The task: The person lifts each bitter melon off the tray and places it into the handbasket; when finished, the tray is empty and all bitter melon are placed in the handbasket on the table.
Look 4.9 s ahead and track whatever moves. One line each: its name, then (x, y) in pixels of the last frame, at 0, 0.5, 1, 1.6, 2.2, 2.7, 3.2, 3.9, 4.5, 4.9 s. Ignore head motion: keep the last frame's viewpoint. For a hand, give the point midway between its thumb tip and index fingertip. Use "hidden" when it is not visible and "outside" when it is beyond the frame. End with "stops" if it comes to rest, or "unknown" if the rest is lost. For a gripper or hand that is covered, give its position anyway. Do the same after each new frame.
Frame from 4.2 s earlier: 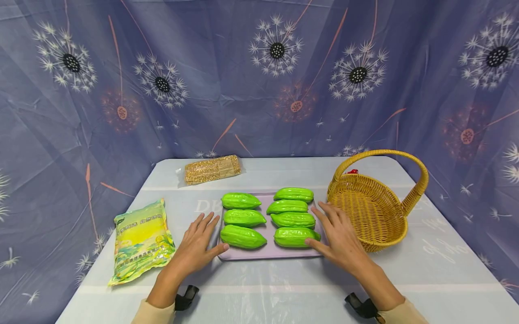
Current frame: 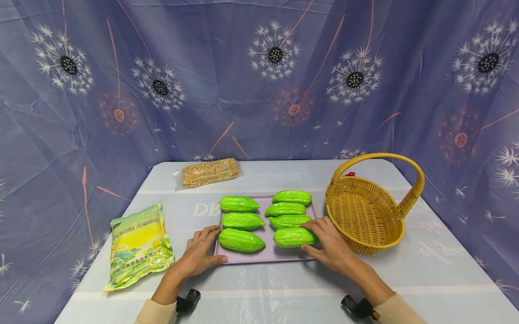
green bitter melon: (296, 238) (310, 226) (335, 212) (357, 201) (362, 189) (360, 183) (357, 188) (354, 193) (352, 197) (353, 197)
right hand: (302, 239) (318, 227) (344, 214) (367, 201) (372, 187) (368, 179) (364, 184) (361, 189) (359, 194) (358, 193)

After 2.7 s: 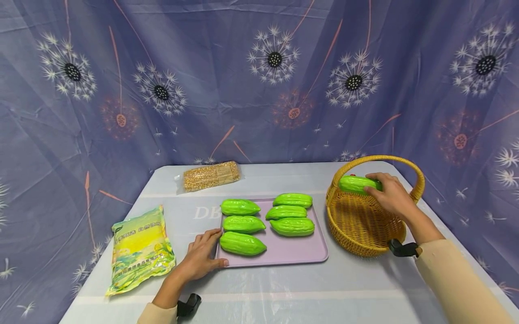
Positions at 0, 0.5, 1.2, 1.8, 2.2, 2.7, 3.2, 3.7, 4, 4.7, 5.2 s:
green bitter melon: (360, 185) (357, 190) (355, 195) (353, 199) (353, 199) (354, 200) (355, 199) (355, 202) (355, 205) stops
wicker handbasket: (366, 217) (366, 217) (366, 217) (366, 217) (366, 217) (366, 217) (366, 219) (366, 223) (366, 227) stops
right hand: (368, 181) (364, 186) (361, 191) (359, 196) (359, 195) (356, 198) (359, 198) (359, 201) (358, 204) (358, 205) (358, 196)

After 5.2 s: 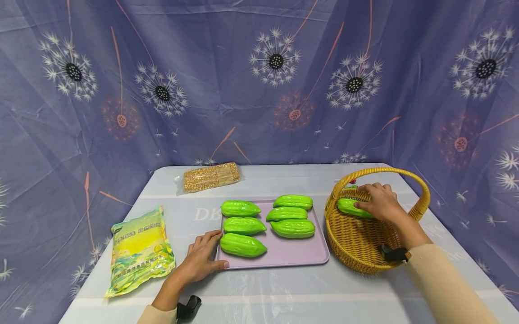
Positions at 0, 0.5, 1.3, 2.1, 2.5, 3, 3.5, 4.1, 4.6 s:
right hand: (358, 198) (355, 199) (338, 219) (307, 230) (297, 231) (293, 231) stops

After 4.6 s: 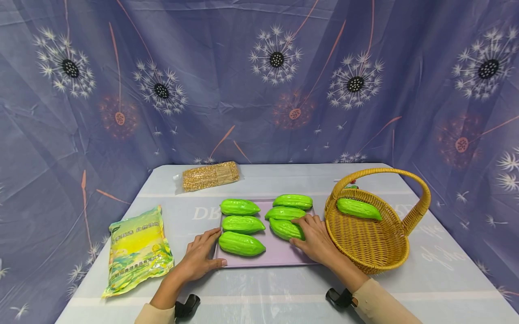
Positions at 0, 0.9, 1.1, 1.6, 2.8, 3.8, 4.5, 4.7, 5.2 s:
green bitter melon: (289, 229) (292, 227) (299, 225) (317, 221) (363, 216) (362, 213) stops
right hand: (292, 232) (296, 230) (303, 229) (326, 224) (371, 219) (372, 214) stops

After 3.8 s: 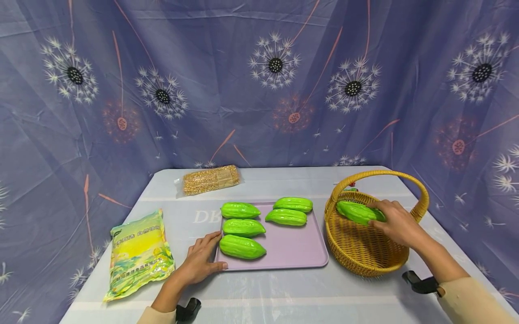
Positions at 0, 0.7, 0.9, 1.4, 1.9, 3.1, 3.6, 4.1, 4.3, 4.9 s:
green bitter melon: (361, 214) (360, 214) (360, 214) (360, 214) (360, 217) (362, 226) stops
right hand: (371, 215) (369, 216) (369, 216) (367, 215) (364, 219) (368, 227) stops

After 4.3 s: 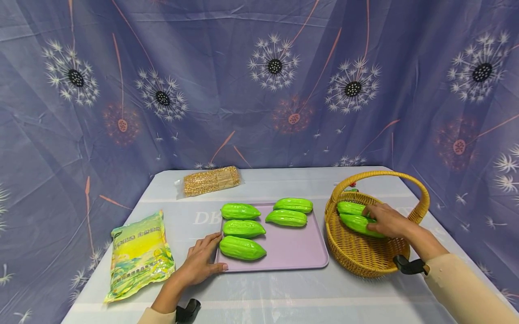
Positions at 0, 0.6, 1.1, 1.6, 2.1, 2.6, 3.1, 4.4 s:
right hand: (366, 224) (368, 228) (365, 226) (367, 227) (361, 218) (351, 217) (335, 222) (289, 220)

